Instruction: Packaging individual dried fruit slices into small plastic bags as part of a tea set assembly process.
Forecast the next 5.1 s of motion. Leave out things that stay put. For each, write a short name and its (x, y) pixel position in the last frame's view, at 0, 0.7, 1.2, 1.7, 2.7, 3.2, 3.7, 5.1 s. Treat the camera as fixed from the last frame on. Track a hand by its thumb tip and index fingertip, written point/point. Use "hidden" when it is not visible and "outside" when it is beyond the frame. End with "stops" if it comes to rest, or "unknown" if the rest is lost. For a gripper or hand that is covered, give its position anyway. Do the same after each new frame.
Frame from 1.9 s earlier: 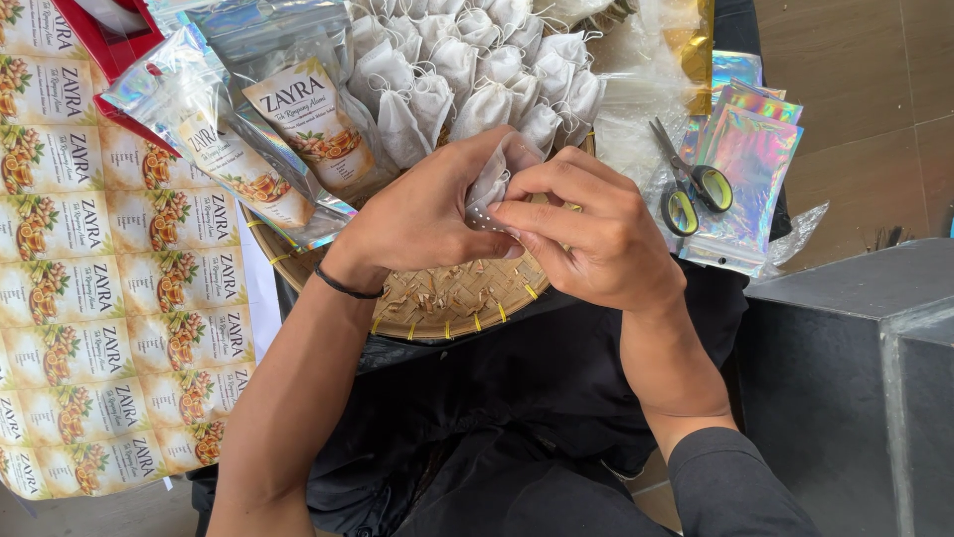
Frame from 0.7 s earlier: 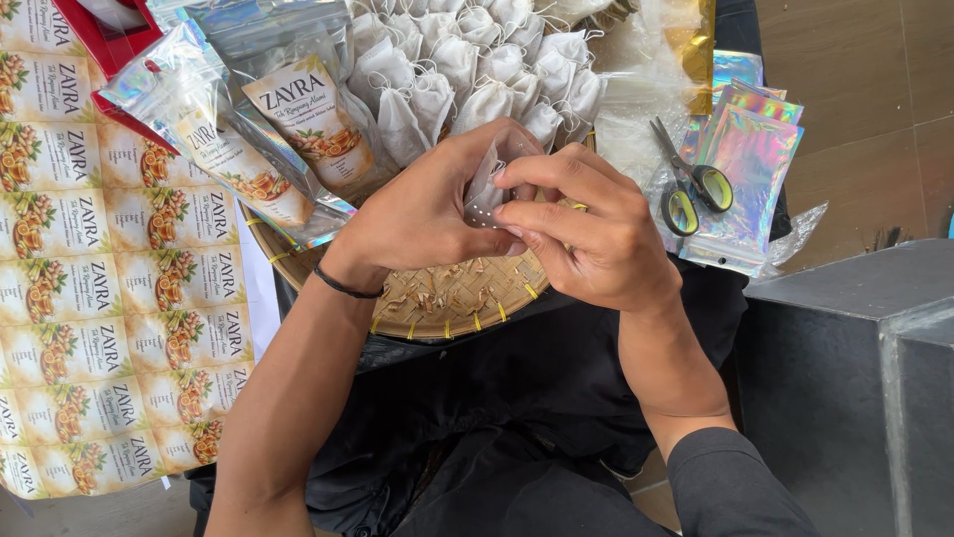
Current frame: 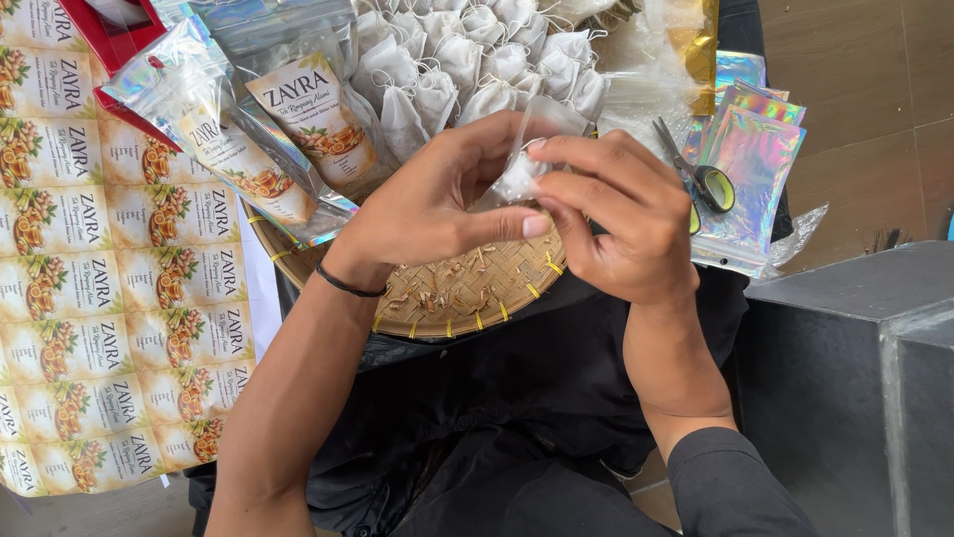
left hand: (540, 233)/(567, 143) (536, 176)/(553, 163) (537, 181)/(553, 177) (527, 161)/(544, 151) (531, 171)/(540, 154) (518, 154)/(531, 140) (520, 160)/(536, 151) (520, 159)/(537, 145)
right hand: (539, 191)/(534, 190) (545, 177)/(547, 164) (550, 167)/(552, 167) (523, 201)/(533, 153) (538, 188)/(549, 154) (571, 162)/(607, 120) (554, 168)/(566, 148) (528, 183)/(533, 155)

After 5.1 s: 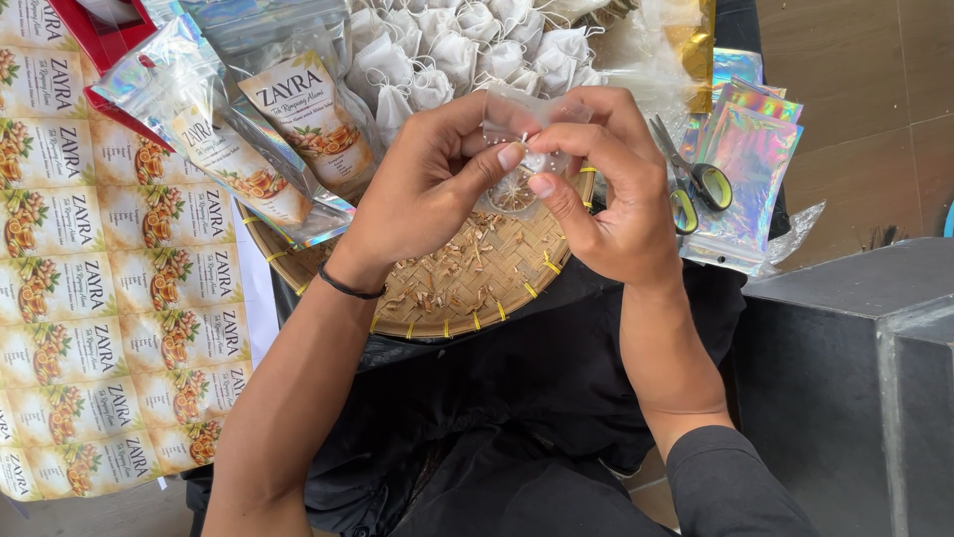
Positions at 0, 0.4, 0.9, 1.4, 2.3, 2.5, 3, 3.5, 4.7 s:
right hand: (526, 179)/(531, 152) (529, 182)/(529, 170) (527, 180)/(531, 159) (562, 158)/(590, 105) (553, 167)/(572, 160) (560, 165)/(577, 159) (562, 162)/(580, 152) (559, 165)/(573, 156) (578, 167)/(585, 164)

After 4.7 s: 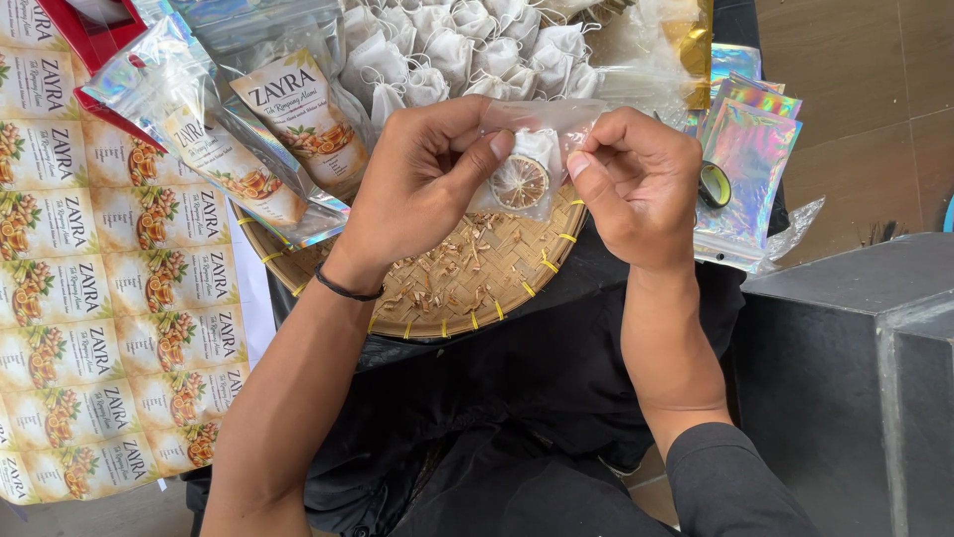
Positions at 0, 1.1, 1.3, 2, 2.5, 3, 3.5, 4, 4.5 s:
small clear plastic bag with tea bag and dried citrus slice: (531, 158) (533, 158) (534, 161) (530, 178) (533, 189) (535, 192) stops
left hand: (507, 141)/(535, 134) (509, 147)/(536, 140) (509, 147)/(539, 128) (513, 151)/(535, 145) (508, 157)/(515, 162) (511, 156)/(514, 167) (507, 163)/(511, 173) (507, 164)/(512, 178) (500, 169)/(508, 185)
right hand: (578, 164)/(584, 161) (565, 151)/(579, 161) (568, 149)/(583, 156) (569, 156)/(581, 142) (572, 159)/(577, 159) (582, 173)/(575, 170) (574, 174)/(569, 183) (578, 175)/(570, 189) (583, 180)/(575, 194)

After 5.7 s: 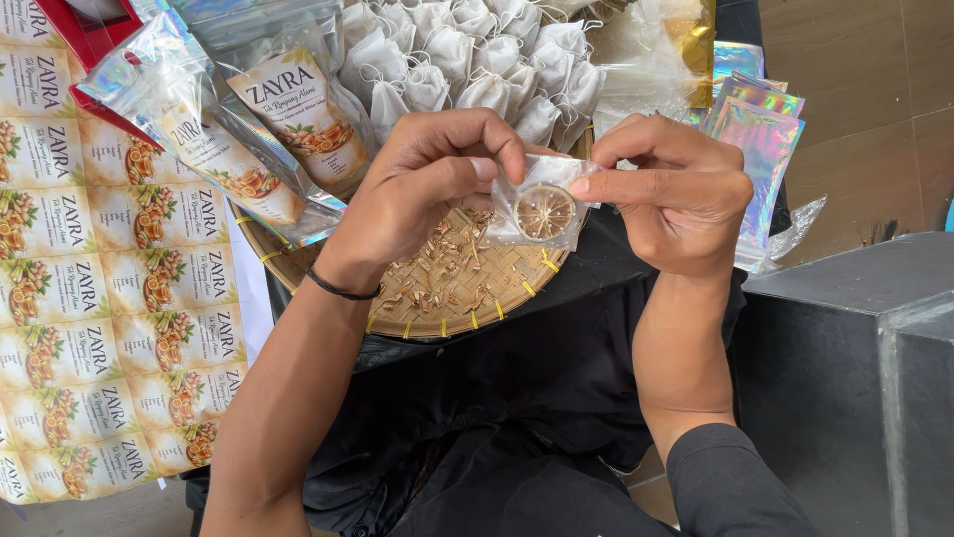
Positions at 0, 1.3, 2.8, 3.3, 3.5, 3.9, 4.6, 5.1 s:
small clear plastic bag with tea bag and dried citrus slice: (540, 201) (540, 197) (541, 198) (546, 195) (546, 191) (535, 173) (520, 178) (503, 167)
left hand: (484, 177)/(513, 179) (512, 181)/(528, 175) (518, 189)/(526, 154) (515, 191)/(525, 155) (516, 187)/(524, 151) (508, 167)/(498, 128) (487, 177)/(499, 143) (225, 185)/(109, 165)
right hand: (598, 179)/(581, 196) (586, 200)/(580, 188) (571, 203)/(596, 170) (561, 214)/(569, 162) (547, 204)/(562, 151) (541, 184)/(527, 128) (545, 185)/(525, 137) (532, 176)/(511, 134)

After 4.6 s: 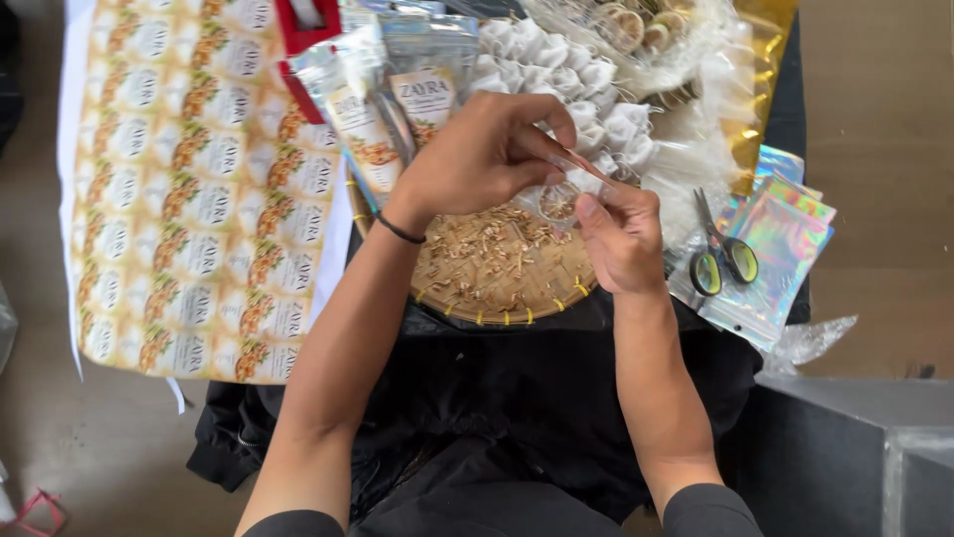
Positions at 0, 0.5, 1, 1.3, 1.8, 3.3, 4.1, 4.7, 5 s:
small clear plastic bag with tea bag and dried citrus slice: (566, 191) (552, 192) (541, 181) (540, 182) (542, 181) (538, 177) stops
small piece of clear adhesive tape: hidden hidden hidden hidden hidden (261, 1) (245, 9) (251, 24) (248, 28)
left hand: (545, 180)/(560, 153) (370, 142)/(308, 111) (368, 145)/(333, 108) (300, 98)/(248, 54) (276, 75)/(271, 38) (255, 9)/(261, 30) (234, 9)/(252, 58) (245, 49)/(262, 95) (240, 53)/(257, 93)
right hand: (583, 206)/(574, 169) (573, 202)/(563, 168) (565, 191)/(551, 160) (561, 199)/(550, 163) (564, 198)/(552, 164) (558, 195)/(550, 159) stops

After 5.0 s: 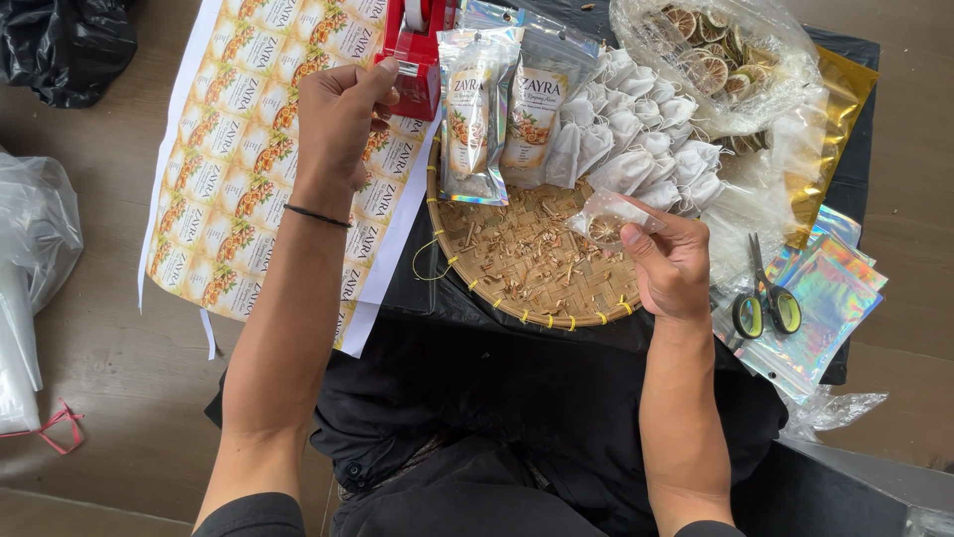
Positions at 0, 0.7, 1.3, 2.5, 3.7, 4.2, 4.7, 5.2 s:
small clear plastic bag with tea bag and dried citrus slice: (608, 216) (605, 217) (606, 218) (606, 218) (605, 220) (609, 218) (618, 230) (631, 223)
small piece of clear adhesive tape: (400, 49) (394, 77) (396, 81) (399, 80) (396, 84) (405, 82) (616, 203) hidden
left hand: (387, 67)/(389, 100) (389, 78)/(384, 111) (394, 83)/(388, 118) (396, 83)/(390, 118) (394, 88)/(384, 117) (407, 90)/(397, 128) (617, 207)/(595, 215) (622, 227)/(594, 230)
right hand: (625, 234)/(624, 202) (622, 235)/(621, 202) (622, 236)/(622, 202) (624, 238)/(623, 206) (623, 240)/(623, 207) (627, 239)/(626, 207) (630, 239)/(621, 222) (625, 233)/(623, 213)

